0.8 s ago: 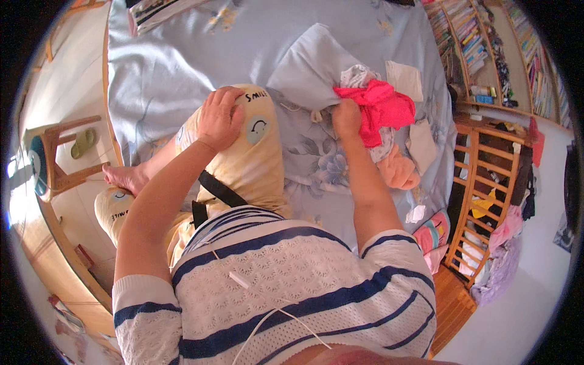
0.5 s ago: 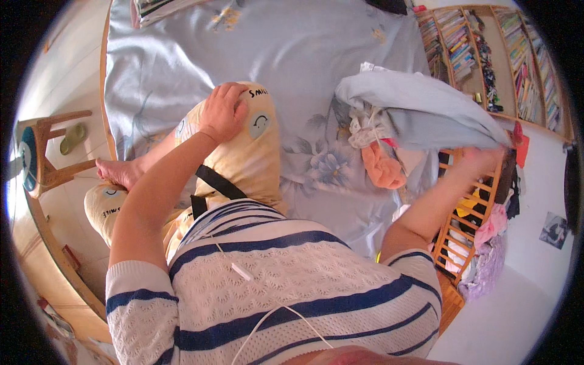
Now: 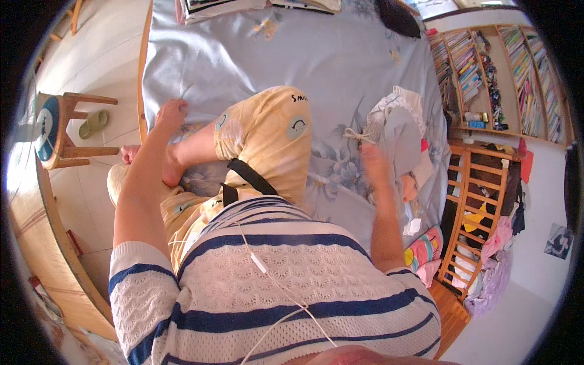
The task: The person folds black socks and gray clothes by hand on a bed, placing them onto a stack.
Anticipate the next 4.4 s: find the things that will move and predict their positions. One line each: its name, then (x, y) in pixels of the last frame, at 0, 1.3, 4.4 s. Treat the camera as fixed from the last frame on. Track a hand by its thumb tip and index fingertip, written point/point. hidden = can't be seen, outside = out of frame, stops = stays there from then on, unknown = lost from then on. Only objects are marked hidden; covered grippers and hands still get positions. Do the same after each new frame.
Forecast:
light gray drawstring pants: (398, 137) (401, 140) (177, 212)
left hand: (186, 110)/(185, 106) (175, 133)/(174, 130) (218, 298)/(220, 301)
right hand: (364, 153)/(365, 150) (385, 174)/(396, 173) (102, 141)/(89, 43)

